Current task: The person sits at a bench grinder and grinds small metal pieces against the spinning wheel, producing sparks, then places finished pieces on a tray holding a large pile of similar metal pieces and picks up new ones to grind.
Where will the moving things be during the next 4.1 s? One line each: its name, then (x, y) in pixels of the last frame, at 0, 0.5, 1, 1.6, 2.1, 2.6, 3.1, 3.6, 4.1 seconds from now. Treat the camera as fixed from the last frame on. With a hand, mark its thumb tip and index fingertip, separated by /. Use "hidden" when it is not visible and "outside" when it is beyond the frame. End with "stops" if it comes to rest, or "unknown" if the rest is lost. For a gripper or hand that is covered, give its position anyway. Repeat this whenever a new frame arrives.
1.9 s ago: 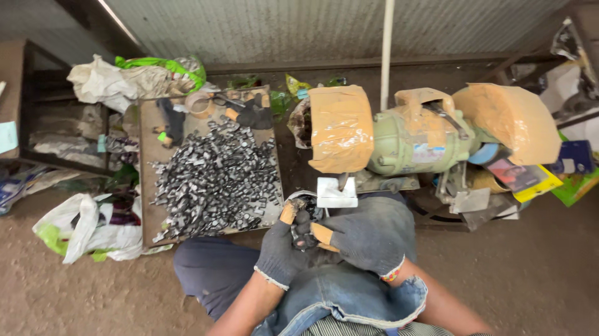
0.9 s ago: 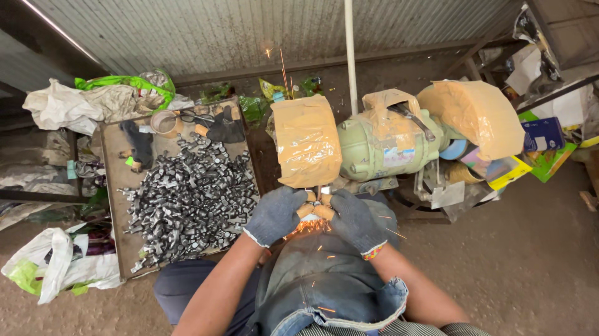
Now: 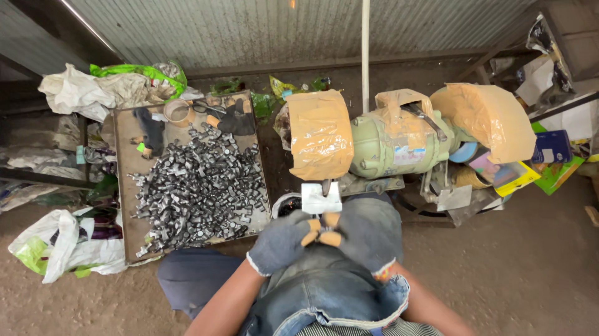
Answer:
small metal piece: hidden (300, 236) (322, 213) (324, 192) (318, 192) (312, 230) hidden hidden hidden
left hand: (309, 236)/(312, 228) (292, 238)/(289, 220) (317, 218)/(309, 199) (318, 196)/(316, 187) (305, 194)/(307, 186) (301, 242)/(297, 231) (251, 232)/(261, 219) (292, 228)/(304, 216) (248, 240)/(249, 223)
right hand: (323, 239)/(326, 220) (305, 254)/(305, 224) (327, 222)/(339, 209) (324, 205)/(329, 193) (317, 200)/(328, 187) (317, 237)/(322, 227) (312, 247)/(317, 235) (315, 234)/(313, 221) (337, 236)/(338, 231)

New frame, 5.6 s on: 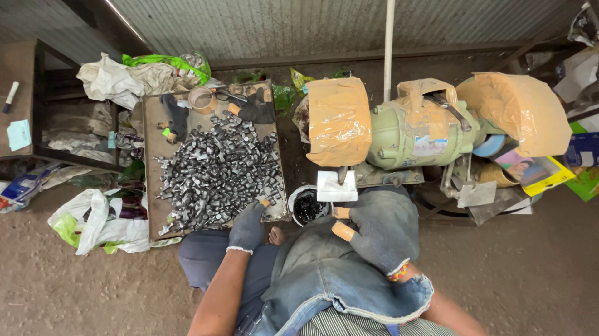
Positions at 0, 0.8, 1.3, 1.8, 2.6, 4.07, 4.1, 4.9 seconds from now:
small metal piece: hidden (336, 198) (341, 177) (335, 174) (320, 217) hidden hidden hidden
left hand: (260, 216)/(266, 205) (329, 206)/(327, 191) (336, 179)/(336, 167) (327, 176)/(331, 168) (302, 229)/(306, 221) (335, 178)/(332, 171) (335, 178)/(332, 171) (322, 174)/(323, 167)
right hand: (333, 228)/(338, 212) (341, 211)/(345, 198) (339, 186)/(348, 176) (334, 182)/(342, 172) (327, 225)/(328, 219) (343, 184)/(347, 175) (343, 185)/(349, 175) (332, 182)/(336, 173)

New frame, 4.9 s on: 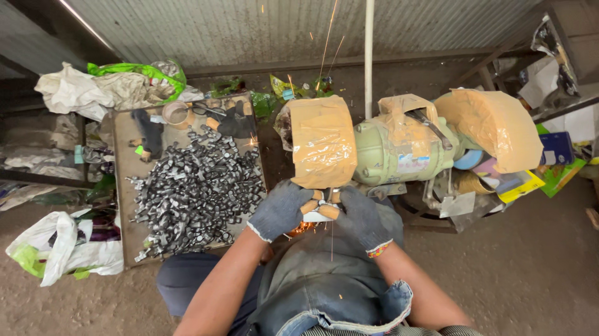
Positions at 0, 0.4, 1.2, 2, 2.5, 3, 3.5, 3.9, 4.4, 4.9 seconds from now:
small metal piece: (323, 202) (320, 219) hidden hidden hidden hidden hidden hidden hidden hidden
small metal piece: hidden hidden hidden (332, 209) (326, 204) (320, 217) hidden hidden hidden hidden
small metal piece: hidden hidden hidden hidden hidden hidden hidden hidden (328, 222) (328, 209)
left hand: (313, 204)/(314, 197) (309, 233)/(308, 220) (252, 239)/(244, 228) (326, 212)/(325, 197) (319, 208)/(319, 202) (311, 228)/(310, 219) (259, 246)/(264, 221) (267, 247)/(261, 230) (321, 225)/(314, 205) (321, 215)/(320, 203)
right hand: (324, 211)/(327, 199) (323, 228)/(337, 219) (318, 263)/(319, 248) (331, 221)/(335, 208) (327, 212)/(326, 200) (321, 223)/(331, 210) (319, 256)/(321, 244) (318, 275)/(320, 259) (334, 233)/(343, 223) (331, 219)/(337, 207)

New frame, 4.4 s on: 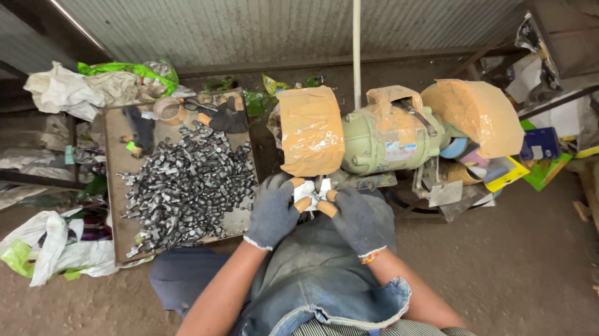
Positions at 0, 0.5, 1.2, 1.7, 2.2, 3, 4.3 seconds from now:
small metal piece: (315, 199) (316, 186) (313, 189) (317, 221) (320, 254) hidden hidden
left hand: (309, 201)/(302, 183) (309, 191)/(308, 181) (301, 194)/(304, 185) (297, 237)/(307, 219) (306, 262)/(303, 245) (227, 240)/(229, 240) (205, 223)/(205, 214)
right hand: (321, 208)/(330, 199) (319, 197)/(325, 186) (312, 198)/(324, 187) (313, 232)/(322, 213) (318, 266)/(316, 242) (317, 245)/(324, 230) (297, 261)/(298, 249)

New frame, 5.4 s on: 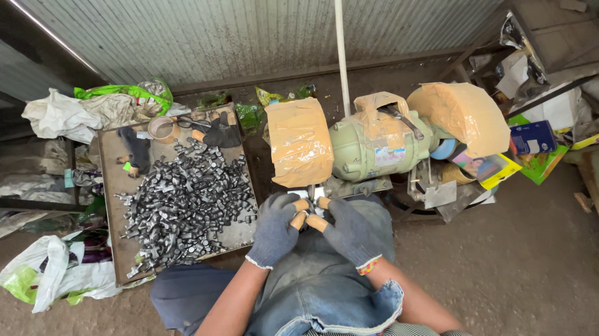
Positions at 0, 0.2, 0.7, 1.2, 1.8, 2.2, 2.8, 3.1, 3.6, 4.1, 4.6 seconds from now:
small metal piece: (314, 209) (315, 214) (309, 233) (309, 234) (312, 201) (307, 196) (309, 231) hidden hidden hidden hidden
small metal piece: hidden hidden hidden hidden hidden hidden hidden hidden (293, 250) (310, 200) (305, 197)
left hand: (300, 218)/(302, 203) (305, 225)/(306, 211) (296, 239)/(307, 226) (302, 226)/(306, 212) (307, 204)/(305, 192) (298, 202)/(300, 192) (300, 242)/(299, 232) (252, 237)/(256, 222) (284, 251)/(288, 233) (305, 204)/(302, 194) (295, 202)/(296, 193)
right hand: (310, 219)/(321, 200) (313, 226)/(316, 210) (306, 247)/(315, 227) (315, 243)/(314, 224) (313, 209)/(319, 197) (309, 206)/(314, 195) (311, 240)/(313, 222) (306, 242)/(308, 230) (297, 257)/(293, 240) (311, 209)/(318, 197) (306, 206)/(311, 194)

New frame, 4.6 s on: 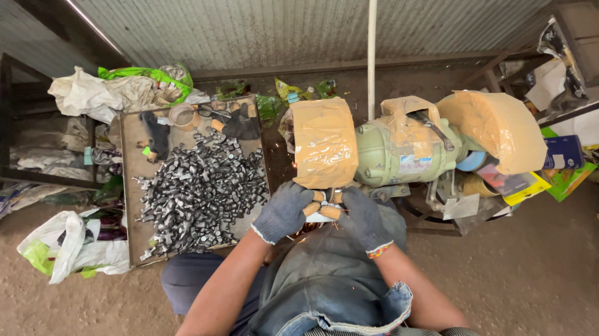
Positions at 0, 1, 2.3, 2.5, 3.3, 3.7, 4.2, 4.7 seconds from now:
small metal piece: hidden hidden (328, 208) (325, 206) (320, 240) hidden hidden hidden
small metal piece: hidden hidden hidden hidden hidden hidden (315, 242) (329, 210)
left hand: (315, 207)/(317, 198) (249, 222)/(243, 205) (322, 212)/(319, 201) (317, 211)/(318, 201) (305, 257)/(306, 245) (240, 254)/(241, 249) (309, 241)/(308, 230) (324, 215)/(323, 203)
right hand: (326, 211)/(331, 199) (319, 254)/(322, 244) (330, 218)/(334, 207) (326, 213)/(335, 204) (327, 249)/(329, 235) (325, 254)/(327, 241) (319, 254)/(321, 238) (332, 221)/(335, 208)

